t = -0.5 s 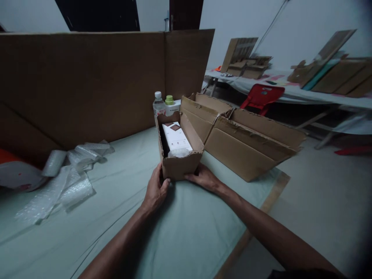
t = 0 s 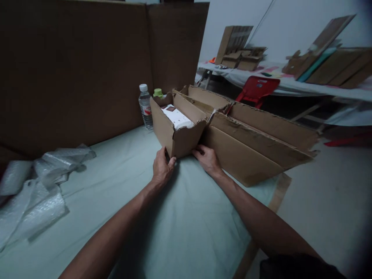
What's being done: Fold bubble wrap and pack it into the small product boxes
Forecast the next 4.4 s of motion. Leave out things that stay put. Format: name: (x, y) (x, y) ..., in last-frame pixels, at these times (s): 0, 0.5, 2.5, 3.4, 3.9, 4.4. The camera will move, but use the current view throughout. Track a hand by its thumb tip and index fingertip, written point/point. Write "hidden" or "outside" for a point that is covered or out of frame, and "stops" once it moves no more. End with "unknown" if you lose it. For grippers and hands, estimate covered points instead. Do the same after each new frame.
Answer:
small bubble wrap sheet: (45, 212) (45, 212) (45, 212) (45, 212) (60, 196) (117, 183)
left hand: (173, 158)/(167, 147) (178, 166)/(175, 156) outside unknown
right hand: (191, 151)/(190, 150) (188, 162)/(186, 151) (68, 181)/(68, 175) (66, 185)/(63, 180) (49, 200)/(51, 186) (101, 186)/(102, 182)

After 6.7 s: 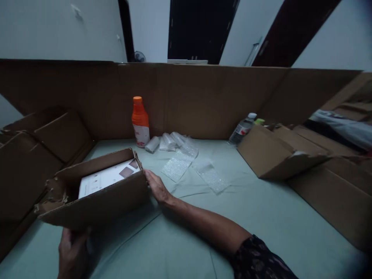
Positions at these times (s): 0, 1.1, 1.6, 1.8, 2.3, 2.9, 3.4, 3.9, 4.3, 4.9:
small torn cardboard box with white product: (96, 192) (161, 184) (161, 183) (161, 174) (164, 164) stops
long bubble wrap strip: (177, 166) (205, 165) (206, 171) (206, 171) (206, 171) (206, 173) (205, 212) (203, 203) (208, 213) (207, 218)
left hand: (89, 222)/(81, 217) (145, 213)/(137, 203) (141, 210)/(135, 196) (142, 195)/(138, 186) (152, 187)/(145, 181) (146, 189)/(134, 177) (192, 252)/(192, 230) (188, 227)/(187, 211) (195, 253)/(205, 236) (195, 259)/(208, 243)
right hand: (145, 171)/(136, 172) (194, 173)/(190, 173) (197, 200)/(187, 180) (190, 190)/(185, 173) (190, 182)/(186, 170) (208, 188)/(204, 187) (208, 242)/(200, 241) (207, 251)/(202, 241) (215, 248)/(208, 245) (214, 254)/(208, 248)

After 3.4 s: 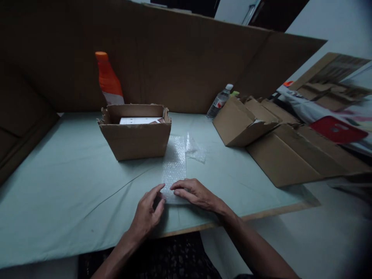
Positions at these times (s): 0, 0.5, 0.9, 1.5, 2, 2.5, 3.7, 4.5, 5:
long bubble wrap strip: (174, 169) (176, 164) (178, 171) (177, 175) (176, 179) (174, 184) (173, 185) (165, 193) (162, 195)
left hand: (162, 200)/(164, 184) (162, 183)/(162, 172) (166, 200)/(174, 187) (165, 204)/(176, 192) (169, 200)/(174, 187) (167, 193)/(169, 182) (161, 187)/(154, 176) (162, 192)/(158, 183) (155, 184)/(150, 177)
right hand: (175, 191)/(169, 191) (175, 198)/(172, 192) (181, 195)/(176, 194) (180, 199)/(176, 196) (181, 198)/(178, 193) (181, 200)/(177, 191) (178, 192)/(177, 186) (171, 195)/(164, 184) (166, 199)/(163, 197)

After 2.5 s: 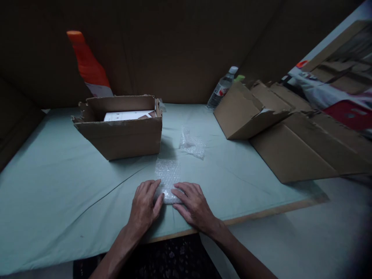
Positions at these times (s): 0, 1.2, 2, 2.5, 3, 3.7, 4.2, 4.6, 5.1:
small torn cardboard box with white product: (122, 128) (122, 128) (122, 128) (122, 128) (122, 128) (129, 124) (124, 127) (117, 125) (113, 123)
long bubble wrap strip: (167, 184) (166, 186) (155, 197) (153, 198) (155, 186) (174, 157) (104, 103) (98, 117) (94, 119)
left hand: (161, 193)/(162, 182) (152, 189)/(146, 176) (152, 196)/(149, 184) (143, 188)/(141, 178) (139, 183)/(141, 177) (94, 125)/(93, 119) (89, 134)/(89, 127) (88, 134)/(88, 127) (86, 133)/(87, 131)
right hand: (175, 201)/(171, 192) (173, 193)/(171, 186) (162, 199)/(156, 185) (157, 202)/(155, 199) (164, 180)/(166, 180) (183, 150)/(182, 151) (106, 93)/(111, 94) (94, 104)/(96, 102) (92, 119)/(100, 120)

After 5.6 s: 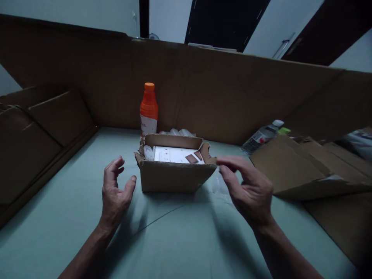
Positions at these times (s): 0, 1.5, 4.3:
small torn cardboard box with white product: (174, 164) (141, 201) (247, 190)
left hand: (134, 176)/(122, 158) (123, 232)/(112, 215) (219, 220)/(213, 195)
right hand: (222, 166)/(217, 163) (199, 215)/(199, 190) (260, 212)/(238, 198)

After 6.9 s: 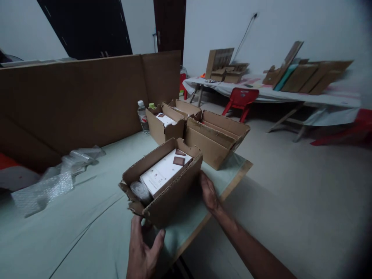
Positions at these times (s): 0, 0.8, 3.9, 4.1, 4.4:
small torn cardboard box with white product: (164, 178) (205, 155) hidden hidden hidden
small bubble wrap sheet: (44, 191) (44, 191) (34, 190) (50, 182) (80, 168)
left hand: (158, 227)/(147, 210) (185, 175)/(181, 163) unknown
right hand: (202, 172)/(192, 168) (213, 196)/(214, 182) (31, 183)/(43, 182) (44, 178)/(60, 173) (74, 162)/(83, 160)

